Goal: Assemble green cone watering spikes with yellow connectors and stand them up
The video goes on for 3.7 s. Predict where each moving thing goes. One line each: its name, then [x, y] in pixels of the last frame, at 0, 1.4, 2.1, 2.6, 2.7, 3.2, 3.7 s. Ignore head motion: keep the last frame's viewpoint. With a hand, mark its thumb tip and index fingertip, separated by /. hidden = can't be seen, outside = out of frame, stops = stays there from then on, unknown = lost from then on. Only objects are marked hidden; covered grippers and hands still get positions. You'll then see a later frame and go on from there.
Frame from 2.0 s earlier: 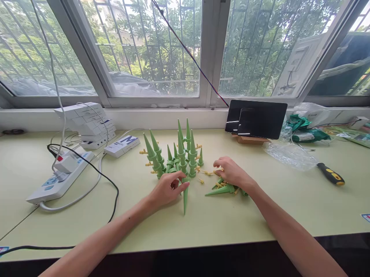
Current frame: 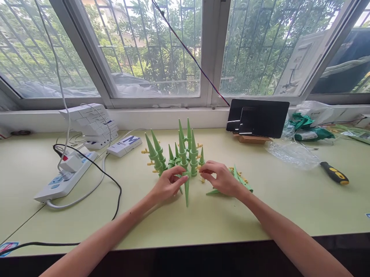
small yellow connector: [200, 172] [195, 178] stops
left hand: [188, 177]/[186, 176] [187, 176]/[191, 177] [190, 178]/[191, 182] [188, 177]/[191, 180] [189, 177]/[191, 181] [189, 178]/[191, 183] [191, 180]/[193, 185]
right hand: [203, 173]/[200, 177] [198, 177]/[199, 182] stops

